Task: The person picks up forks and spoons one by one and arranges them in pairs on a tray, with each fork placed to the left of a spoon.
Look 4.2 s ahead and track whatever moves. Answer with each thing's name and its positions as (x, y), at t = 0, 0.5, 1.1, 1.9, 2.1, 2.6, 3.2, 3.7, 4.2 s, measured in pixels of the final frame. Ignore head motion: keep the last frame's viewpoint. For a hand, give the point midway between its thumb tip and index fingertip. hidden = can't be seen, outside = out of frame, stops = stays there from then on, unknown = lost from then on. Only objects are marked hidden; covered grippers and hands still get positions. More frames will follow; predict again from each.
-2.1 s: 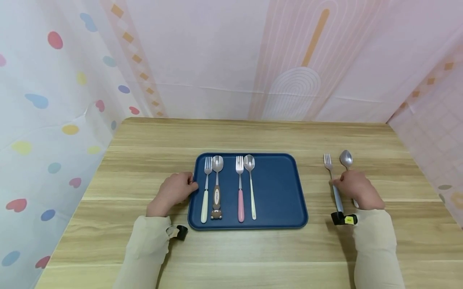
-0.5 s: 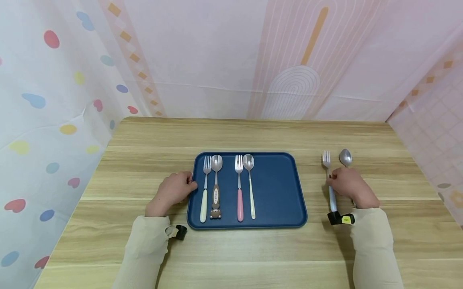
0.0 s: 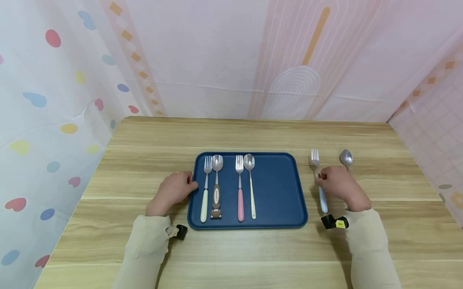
fork with light blue handle: (319, 180) (300, 180) (284, 184) (275, 186) stops
right hand: (310, 180) (290, 183) (274, 187) (266, 190) (264, 190) (262, 190) stops

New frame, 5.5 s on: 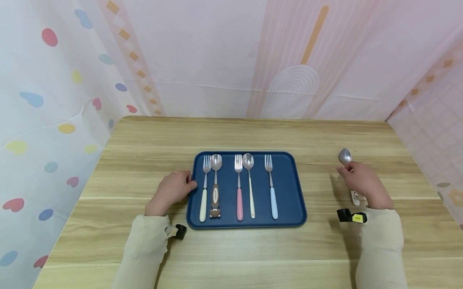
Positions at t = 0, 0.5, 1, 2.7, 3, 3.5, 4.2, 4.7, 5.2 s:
spoon with white patterned handle: (350, 177) (350, 177) (350, 177) (327, 170) (315, 172) (297, 177) (286, 182) stops
right hand: (328, 172) (341, 174) (338, 179) (316, 173) (304, 174) (285, 180) (275, 185) (272, 186) (271, 186)

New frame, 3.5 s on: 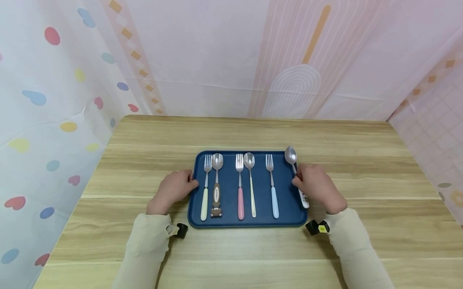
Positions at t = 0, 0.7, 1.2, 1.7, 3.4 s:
spoon with white patterned handle: (298, 177) (287, 182) (285, 183) stops
right hand: (286, 180) (276, 184) (273, 185) stops

